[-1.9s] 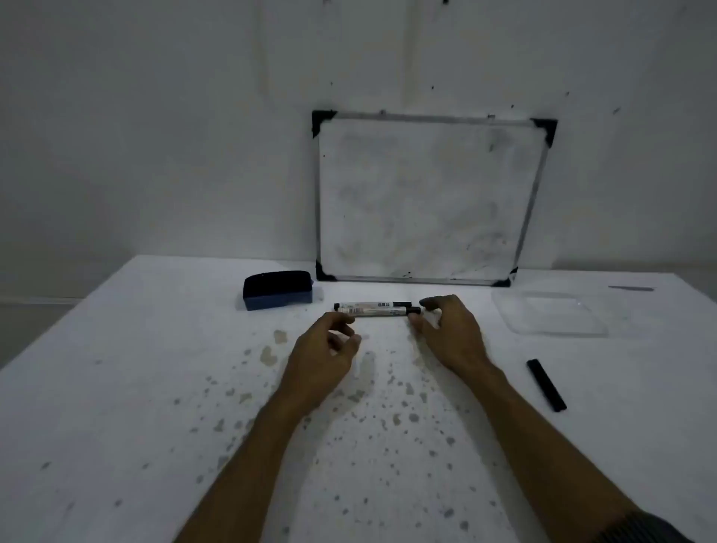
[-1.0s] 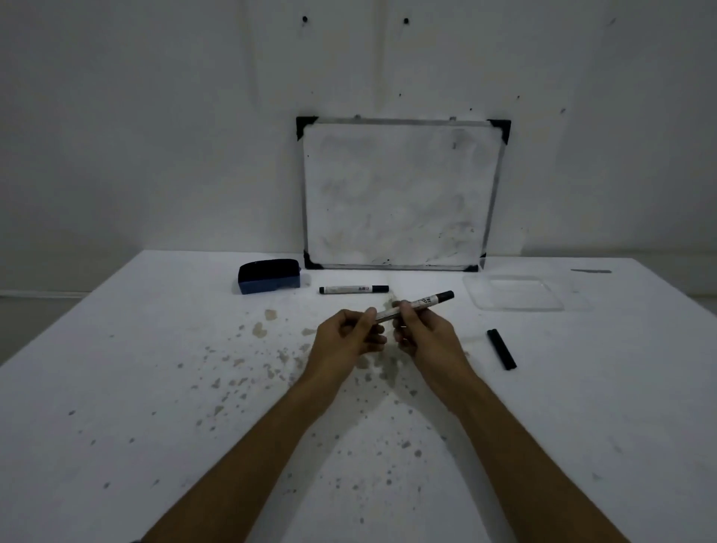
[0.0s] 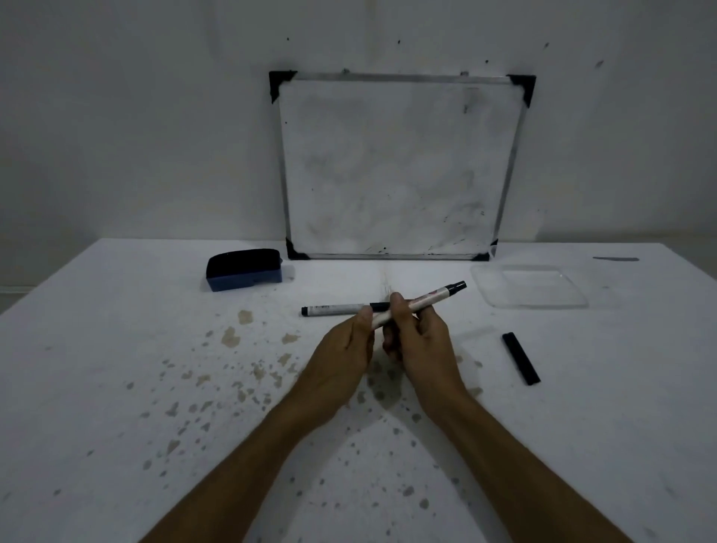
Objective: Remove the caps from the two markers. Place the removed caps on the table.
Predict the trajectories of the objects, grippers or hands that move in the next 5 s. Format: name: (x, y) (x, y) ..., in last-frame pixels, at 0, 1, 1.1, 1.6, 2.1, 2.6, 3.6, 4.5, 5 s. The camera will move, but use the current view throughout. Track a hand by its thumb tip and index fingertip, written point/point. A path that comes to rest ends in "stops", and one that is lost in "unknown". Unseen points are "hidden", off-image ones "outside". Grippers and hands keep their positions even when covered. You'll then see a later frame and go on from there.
white marker with red label: (419, 303) (417, 304) (417, 305) (418, 308) (418, 317) (419, 327) (469, 311) (395, 314) (442, 307)
left hand: (371, 307)/(373, 351) (363, 303)/(382, 346) (361, 301)/(375, 346) (359, 300)/(361, 344) (377, 302)/(364, 312) (378, 306)/(375, 346) (360, 284)/(345, 273) (322, 300)/(390, 296) (366, 298)/(405, 310)
right hand: (397, 293)/(386, 318) (392, 292)/(379, 321) (393, 292)/(378, 319) (396, 296)/(382, 322) (382, 299)/(364, 321) (394, 305)/(377, 330) (445, 288)/(434, 306) (349, 338)/(358, 331) (404, 301)/(402, 309)

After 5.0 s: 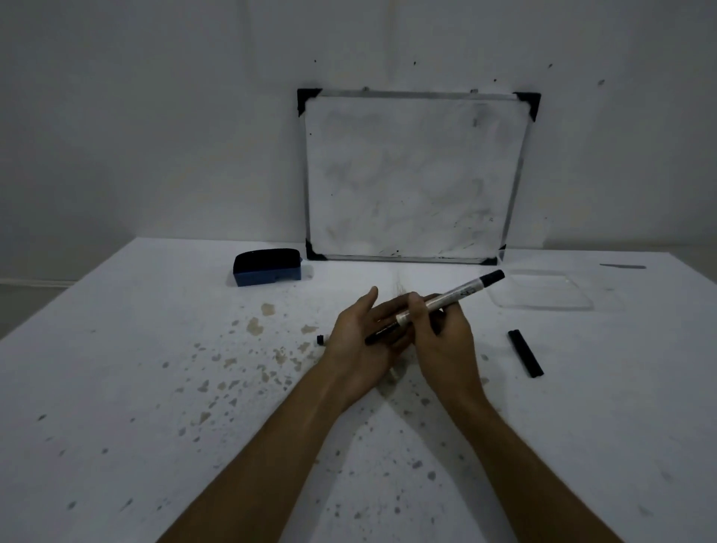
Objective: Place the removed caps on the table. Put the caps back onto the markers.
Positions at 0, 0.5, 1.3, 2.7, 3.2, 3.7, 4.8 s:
white marker with red label: (450, 298) (455, 299) (430, 311) (463, 300) (463, 300) (463, 300) (445, 358)
black ink cartridge: (381, 333) (392, 329) (381, 318) (527, 274) (530, 279) (526, 283) (526, 283)
left hand: (380, 291)/(416, 304) (400, 313)/(408, 324) (383, 323)/(385, 313) (499, 323)/(488, 306) (496, 313)/(490, 307) (451, 291)/(461, 288) (450, 354)/(451, 334)
right hand: (416, 293)/(414, 302) (424, 289)/(419, 309) (439, 323)/(445, 300) (554, 280)/(550, 279) (543, 259)/(539, 264) (457, 336)/(471, 350) (521, 350)/(537, 351)

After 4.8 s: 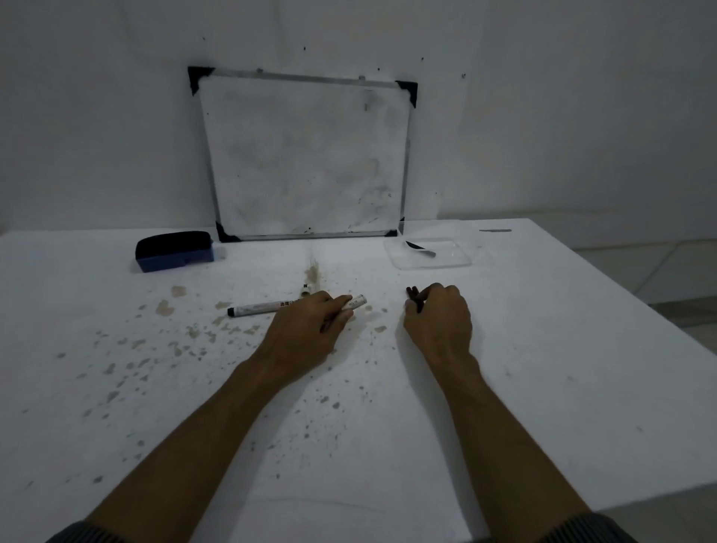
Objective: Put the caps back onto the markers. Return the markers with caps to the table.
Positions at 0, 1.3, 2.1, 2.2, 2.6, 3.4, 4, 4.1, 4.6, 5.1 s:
white marker with red label: (343, 309) (307, 308) (259, 269) (255, 271) (256, 266) (315, 314) (323, 306) (318, 306) (302, 314) (300, 314)
black ink cartridge: (413, 297) (351, 295) hidden hidden hidden hidden hidden hidden hidden hidden
black ink cartridge: (419, 293) (434, 295) stops
small white marker end plug: (305, 291) (305, 291) (305, 291) (305, 291) (299, 287) (355, 275) (349, 279) (345, 274) (337, 276) (335, 280)
left hand: (350, 307)/(352, 292) (322, 308)/(330, 290) (270, 261)/(269, 250) (269, 261)/(267, 246) (271, 255)/(268, 239) (333, 295)/(340, 280) (334, 293)/(343, 284) (329, 289)/(341, 291) (318, 282)/(335, 294) (319, 283)/(334, 299)
right hand: (412, 300)/(425, 300) (359, 280)/(361, 281) (313, 277)/(317, 276) (303, 272)/(314, 283) (296, 285)/(313, 292) (360, 263)/(348, 267) (354, 269)/(348, 269) (351, 270)/(344, 265) (344, 272)/(332, 269) (342, 277)/(329, 274)

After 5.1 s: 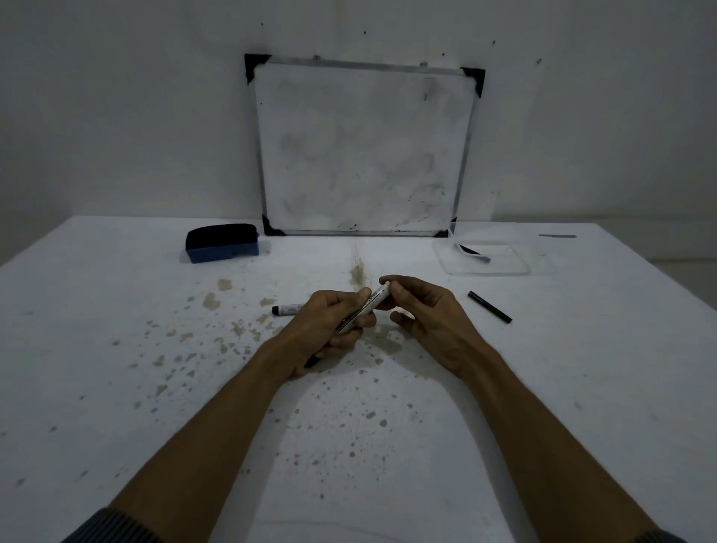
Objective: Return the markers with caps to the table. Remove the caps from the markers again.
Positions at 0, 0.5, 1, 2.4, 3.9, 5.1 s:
white marker with red label: (350, 321) (356, 273) (400, 277) (410, 267) stops
white marker with black label: (291, 310) (291, 310) (291, 310) (340, 308) (402, 273) (399, 281)
left hand: (369, 289)/(383, 305) (342, 253)/(357, 259) (369, 303)/(349, 276) (353, 302)/(350, 297) (369, 291)/(369, 305) (358, 277)/(372, 314)
right hand: (395, 284)/(381, 279) (370, 284)/(383, 274) (402, 277)/(409, 280) (362, 303)/(361, 292) (383, 268)/(370, 293) (379, 272)/(364, 287)

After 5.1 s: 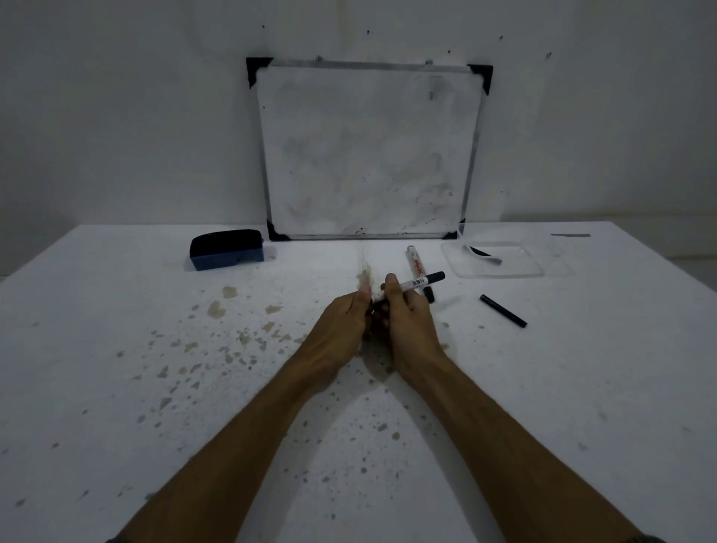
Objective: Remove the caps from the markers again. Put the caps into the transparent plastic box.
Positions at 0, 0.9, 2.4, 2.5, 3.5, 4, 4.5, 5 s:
white marker with black label: (410, 286) (419, 281) (444, 275) (434, 263) (407, 313) stops
black ink cartridge: hidden hidden (377, 307) (368, 303) (489, 231) (505, 252) (499, 247) (499, 247)
left hand: (366, 282)/(381, 320) (337, 290)/(329, 273) (372, 310)/(388, 310) (358, 310)/(373, 302) (489, 231)/(489, 228) (501, 249)/(502, 247) (515, 232)/(514, 230) (407, 333)/(404, 303)
right hand: (388, 276)/(372, 292) (400, 268)/(389, 285) (431, 264)/(413, 272) (427, 266)/(411, 281) (561, 299)/(565, 292) (554, 290)/(564, 279) (549, 292)/(552, 286) (430, 319)/(445, 300)

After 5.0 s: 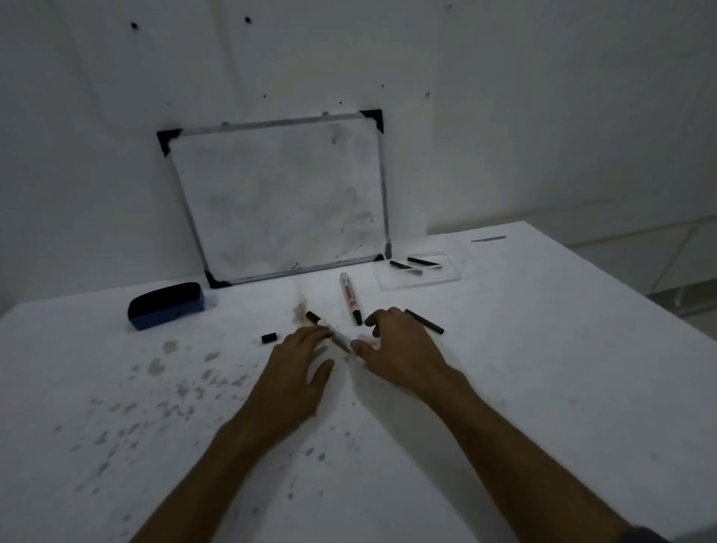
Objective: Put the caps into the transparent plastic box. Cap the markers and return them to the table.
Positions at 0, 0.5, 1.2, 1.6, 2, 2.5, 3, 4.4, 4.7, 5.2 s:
white marker with black label: (330, 334) (346, 343) (318, 325) (298, 326) (302, 328) (311, 333) (225, 341) (280, 349) (275, 342) (272, 330)
black ink cartridge: (423, 321) (423, 321) (386, 298) (341, 291) (346, 300) (339, 305) hidden hidden hidden hidden
small black marker end plug: (269, 337) (269, 337) (269, 337) (269, 337) (269, 337) (269, 337) (269, 337) (299, 322) (293, 316) (280, 305)
left hand: (333, 359)/(330, 331) (342, 354)/(338, 330) (315, 326)/(322, 315) (302, 327)/(301, 310) (306, 327)/(303, 310) (308, 331)/(313, 318) (217, 334)/(226, 326) (276, 344)/(282, 333) (263, 339)/(278, 335) (261, 330)/(279, 328)
right hand: (351, 342)/(368, 322) (364, 344)/(363, 341) (394, 306)/(394, 308) (349, 293)/(350, 290) (357, 295)/(357, 290) (347, 293)/(346, 278) (285, 353)/(280, 324) (306, 317)/(301, 310) (299, 316)/(291, 310) (292, 316)/(292, 301)

